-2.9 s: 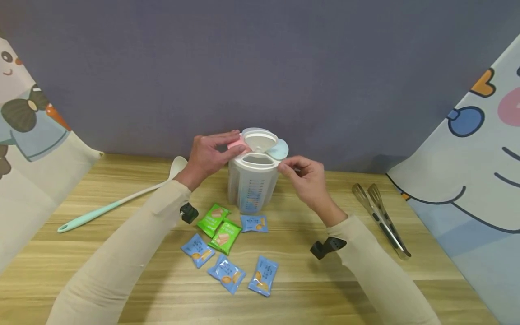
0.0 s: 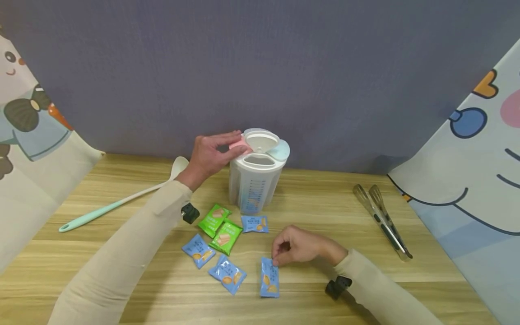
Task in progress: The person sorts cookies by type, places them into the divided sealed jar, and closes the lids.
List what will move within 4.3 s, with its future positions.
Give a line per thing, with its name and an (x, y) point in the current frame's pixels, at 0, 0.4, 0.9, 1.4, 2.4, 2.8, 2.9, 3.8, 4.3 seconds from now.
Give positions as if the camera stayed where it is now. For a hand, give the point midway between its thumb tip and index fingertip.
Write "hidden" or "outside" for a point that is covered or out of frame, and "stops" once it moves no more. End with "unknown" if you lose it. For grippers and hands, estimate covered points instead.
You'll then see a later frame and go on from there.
blue cookie packet: (270, 277) (274, 274) (284, 266) (297, 238) (308, 169) (294, 152) (288, 148) (267, 154) (267, 154)
right hand: (277, 266) (279, 258) (291, 251) (307, 225) (326, 163) (313, 148) (308, 145) (287, 151) (286, 153)

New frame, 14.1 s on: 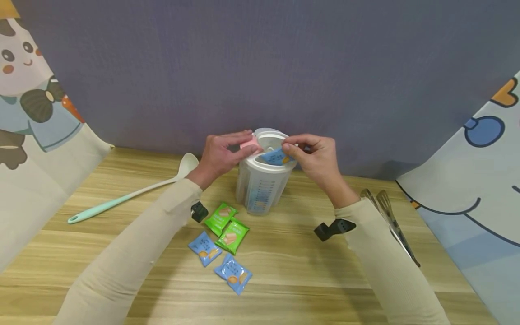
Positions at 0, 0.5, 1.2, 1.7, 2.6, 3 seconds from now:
right hand: (287, 145) (285, 146) (299, 133) (292, 145) (291, 158) unknown

